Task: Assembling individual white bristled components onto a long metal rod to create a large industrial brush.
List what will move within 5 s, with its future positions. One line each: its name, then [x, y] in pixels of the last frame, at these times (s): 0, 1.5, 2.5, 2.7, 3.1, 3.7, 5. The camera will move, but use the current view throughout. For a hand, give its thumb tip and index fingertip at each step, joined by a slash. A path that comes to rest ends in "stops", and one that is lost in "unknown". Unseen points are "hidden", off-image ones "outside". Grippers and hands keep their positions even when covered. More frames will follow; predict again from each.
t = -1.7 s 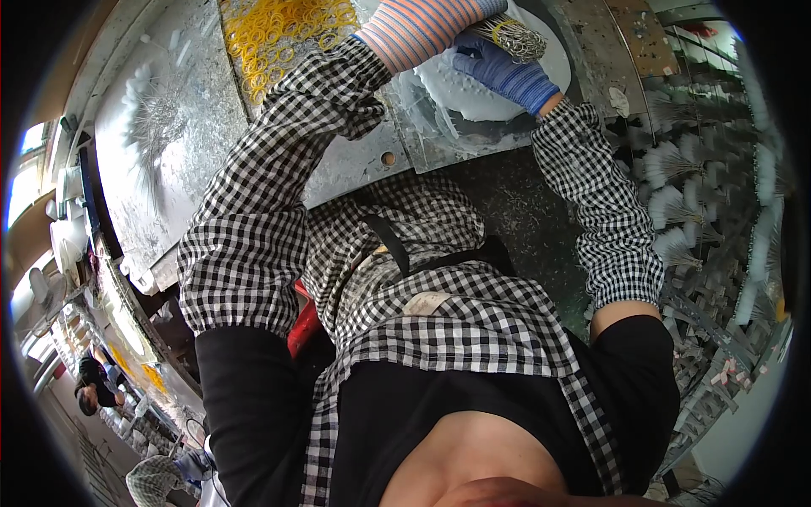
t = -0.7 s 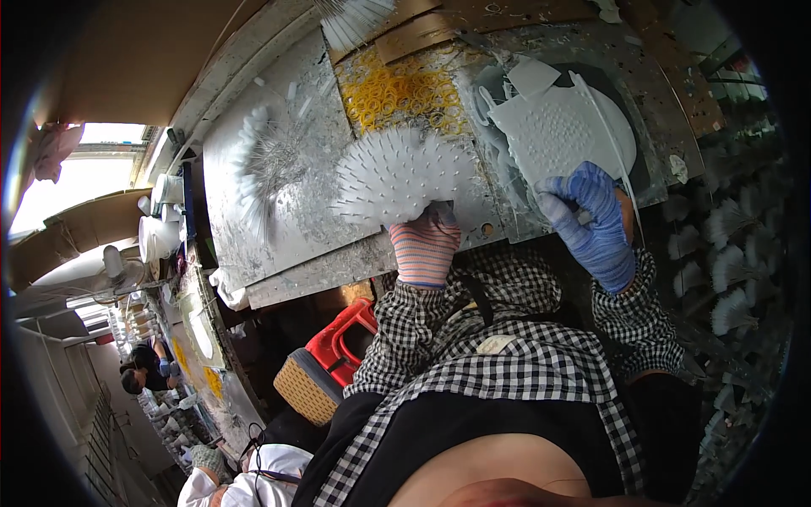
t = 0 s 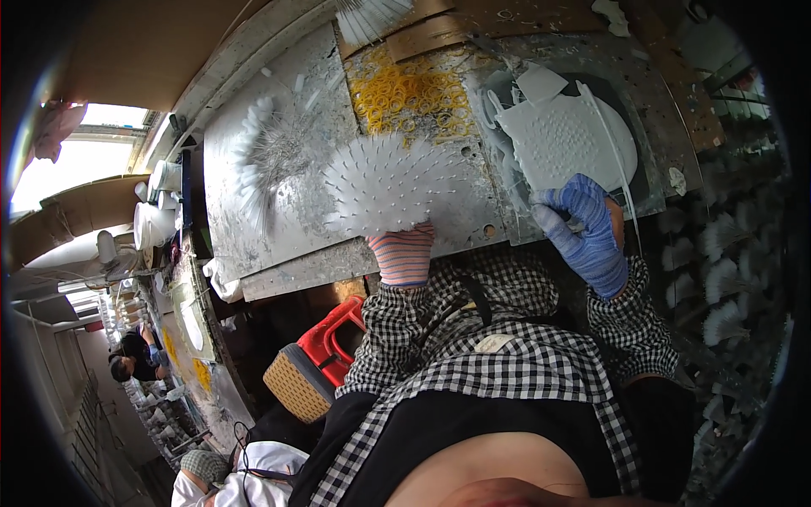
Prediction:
bundle of white bristled wire brushes: [390, 190] [227, 132] [235, 101] [272, 66] [267, 33] [292, 0] [288, 11]
bundle of white bristled wire brushes: [270, 158] [270, 158] [270, 158] [270, 158] [270, 158] [270, 158] [273, 128]
left hand: [421, 203]/[404, 185] [203, 91]/[206, 90] [221, 55]/[217, 43] [230, 55]/[223, 49] outside outside [269, 178]/[264, 136]
right hand: [539, 214]/[546, 201] [210, 49]/[218, 40] [220, 36]/[219, 31] [204, 36]/[204, 39] outside outside [312, 104]/[304, 94]

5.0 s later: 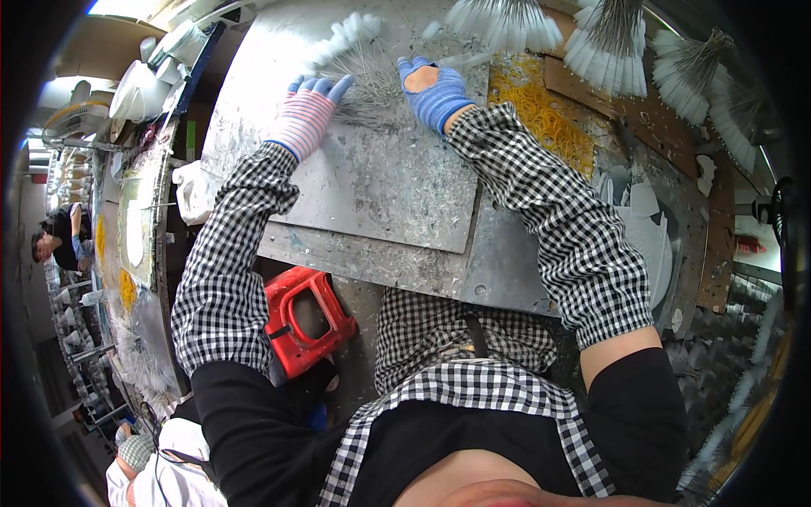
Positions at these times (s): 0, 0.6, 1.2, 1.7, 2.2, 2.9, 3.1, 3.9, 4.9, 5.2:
bundle of white bristled wire brushes: [360, 74] [322, 134] [301, 166] [394, 163] [522, 274] [432, 212] [425, 219] [505, 292] hidden hidden
left hand: [323, 119]/[348, 75] [318, 119]/[357, 95] [309, 160]/[315, 149] [410, 163]/[417, 145] [540, 209]/[558, 189] [390, 146]/[381, 146] [367, 151]/[372, 159] [561, 257]/[570, 233] [538, 261]/[550, 244] [548, 210]/[588, 195]
right hand: [415, 80]/[411, 63] [350, 134]/[341, 135] [395, 31]/[396, 30] [460, 164]/[447, 147] [518, 216]/[512, 182] [483, 293]/[494, 285] [511, 317]/[520, 308] [511, 284]/[499, 219] [510, 239]/[513, 210] [486, 213]/[489, 180]

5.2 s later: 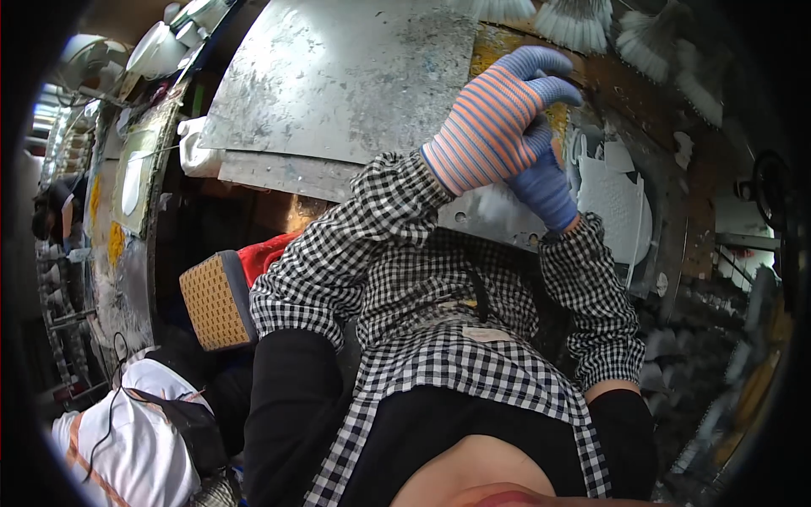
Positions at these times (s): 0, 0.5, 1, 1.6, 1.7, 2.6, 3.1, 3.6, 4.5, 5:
bundle of white bristled wire brushes: hidden hidden [520, 185] [514, 203] [515, 195] [513, 207] [554, 226] [603, 210] stops
left hand: [544, 125]/[578, 108] [560, 196]/[580, 180] [577, 147]/[583, 143] [541, 146]/[551, 144] [575, 136]/[586, 130] [556, 166]/[570, 162] [611, 194]/[624, 199] [668, 212]/[673, 207] [661, 220]/[672, 214] [660, 218]/[670, 216]
right hand: [487, 152]/[490, 124] [500, 185]/[508, 159] [499, 165]/[514, 141] [491, 186]/[505, 173] [499, 170]/[507, 157] [489, 184]/[496, 159] [535, 191]/[548, 182] [597, 182]/[616, 180] [617, 188]/[633, 179] [610, 188]/[630, 182]

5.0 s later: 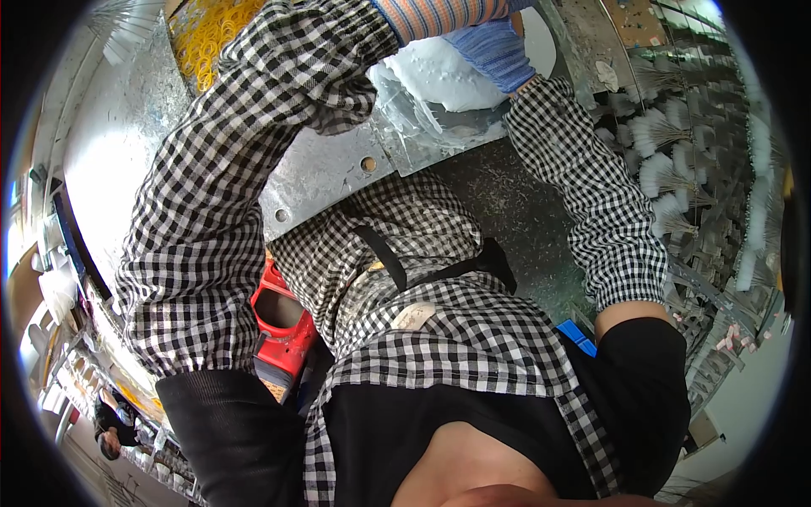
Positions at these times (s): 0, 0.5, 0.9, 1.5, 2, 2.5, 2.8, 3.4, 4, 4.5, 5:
bundle of white bristled wire brushes: [441, 48] [440, 49] [447, 50] [339, 51] [146, 190] [160, 135] [177, 123] [159, 149] [188, 164] [241, 178] [278, 157]
yellow rubber band: hidden hidden hidden hidden hidden [168, 84] [157, 57] [214, 53] [104, 161] hidden hidden
left hand: outside outside outside [385, 39]/outside [194, 185]/[191, 190] [163, 88]/[171, 86] [195, 52]/[198, 57] [239, 122]/[219, 95] [228, 170]/[197, 137] [262, 170]/[267, 132] [333, 171]/[327, 145]
right hand: [445, 0]/outside [438, 10]/outside [445, 24]/[443, 1] [292, 66]/[277, 29] [227, 81]/[220, 82] [178, 88]/[186, 68] [223, 9]/[186, 50] [179, 68]/[201, 23] [101, 157]/[90, 127] [308, 109]/[313, 112] [356, 175]/[348, 165]

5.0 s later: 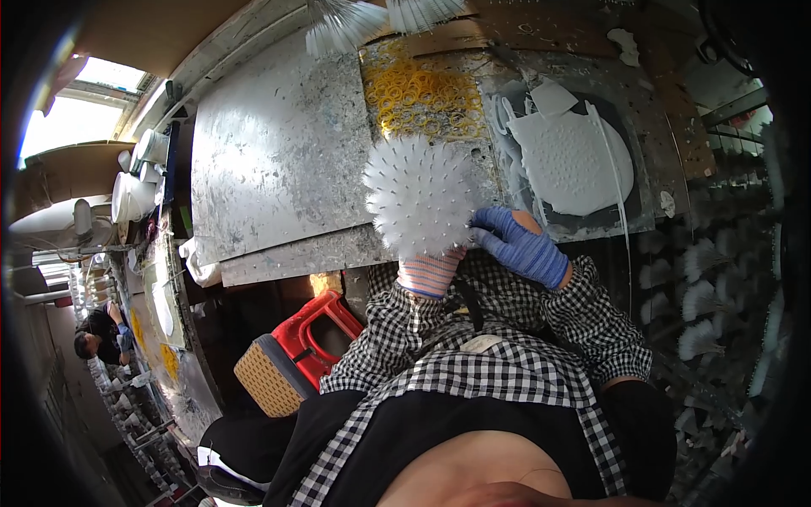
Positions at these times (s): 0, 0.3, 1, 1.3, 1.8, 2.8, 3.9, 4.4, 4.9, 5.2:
bundle of white bristled wire brushes: [422, 200] [426, 200] [442, 166] [478, 142] [521, 135] [544, 147] [548, 156] [570, 160] [539, 146] [517, 138]
yellow rubber band: hidden hidden [405, 103] hidden hidden hidden hidden [601, 160] hidden hidden
left hand: [460, 226]/[458, 206] [447, 231]/[450, 212] [451, 148]/[451, 133] [492, 120]/[490, 106] [538, 100]/[532, 59] [568, 124]/[573, 98] [575, 140]/[587, 117] [580, 141]/[589, 135] [589, 111]/[594, 81] [563, 58]/[556, 52]
right hand: [478, 233]/[471, 225] [479, 234]/[474, 226] [496, 207]/[500, 181] [509, 189]/[511, 164] [546, 166]/[539, 161] [543, 141]/[538, 122] [546, 147]/[543, 124] [550, 151]/[547, 132] [555, 140]/[559, 120] [550, 141]/[550, 120]

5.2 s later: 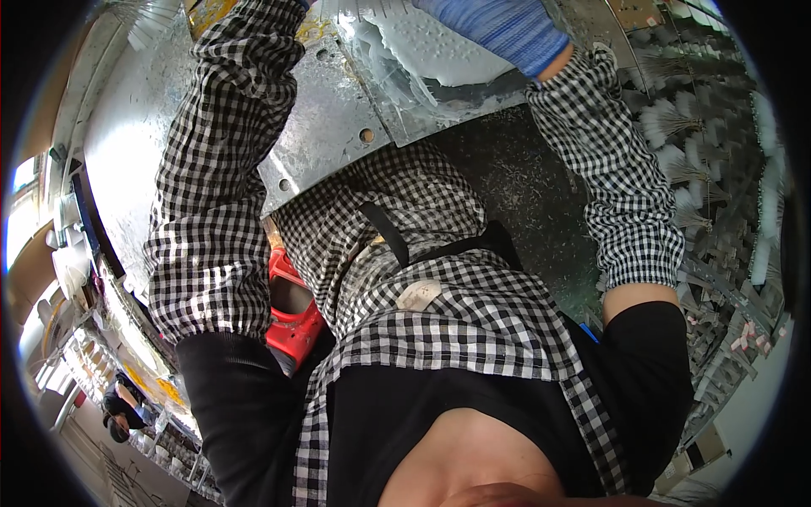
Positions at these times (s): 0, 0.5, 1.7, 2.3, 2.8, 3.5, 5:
bundle of white bristled wire brushes: [370, 8] [364, 10] outside [361, 62] [303, 131] [220, 85] [461, 5]
yellow rubber band: hidden hidden hidden hidden hidden [143, 156] outside
right hand: outside outside [418, 25]/[426, 4] [489, 123]/[492, 112] [439, 143]/[445, 134] [445, 137]/[450, 128] [435, 35]/[448, 15]

